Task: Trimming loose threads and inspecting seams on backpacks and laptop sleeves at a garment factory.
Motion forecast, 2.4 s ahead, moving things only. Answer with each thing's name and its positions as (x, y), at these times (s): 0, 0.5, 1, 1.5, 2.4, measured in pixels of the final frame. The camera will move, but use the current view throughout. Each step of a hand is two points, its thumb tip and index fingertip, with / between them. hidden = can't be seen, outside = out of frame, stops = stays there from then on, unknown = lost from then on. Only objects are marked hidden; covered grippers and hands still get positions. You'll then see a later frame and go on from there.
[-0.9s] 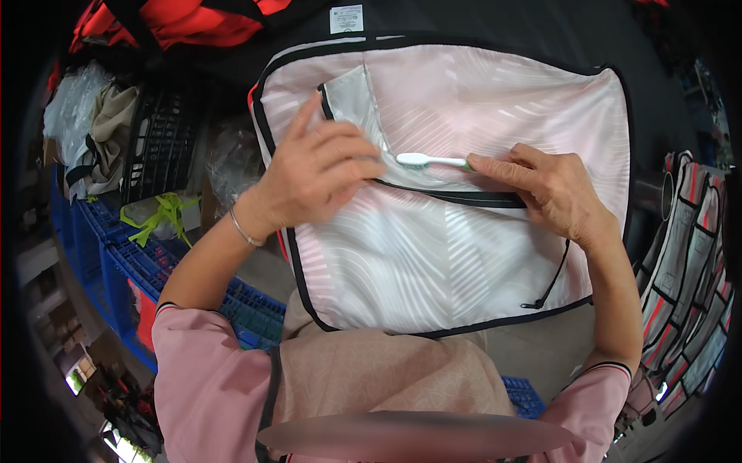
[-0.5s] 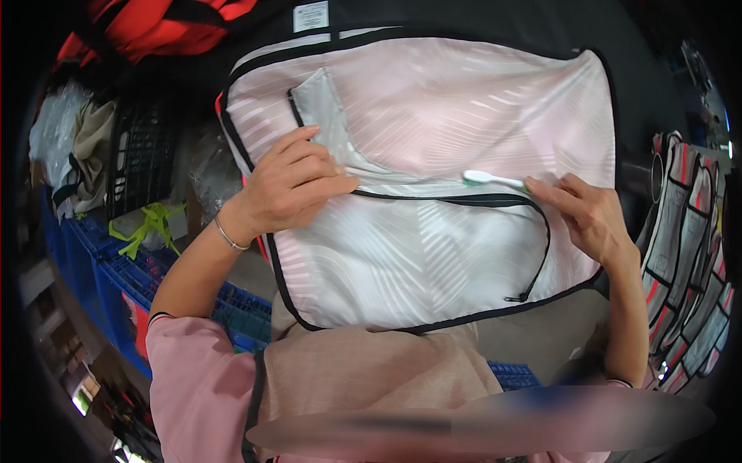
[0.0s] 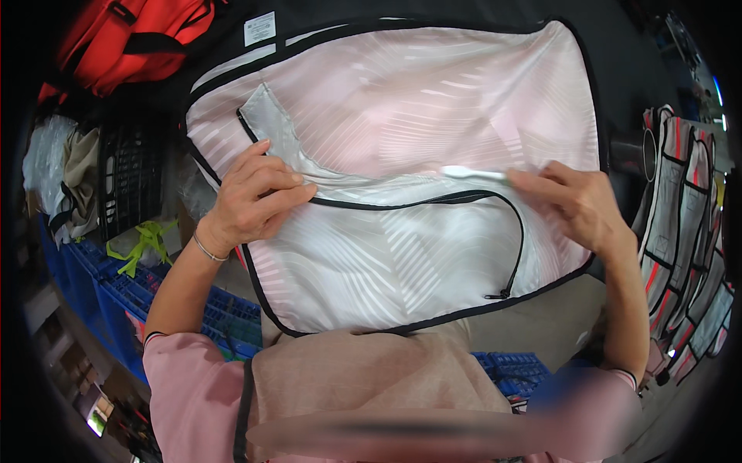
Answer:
white and green toothbrush: (496, 176) (485, 183) (513, 197) (514, 208) (527, 267)
left hand: (287, 195)/(308, 191) (283, 190)/(306, 185) (404, 234)/(455, 214) (453, 235)/(478, 231) (448, 226)/(471, 226)
right hand: (546, 196)/(513, 172) (538, 209)/(505, 181) (552, 227)/(530, 199) (545, 250)/(530, 215) (543, 306)/(539, 272)

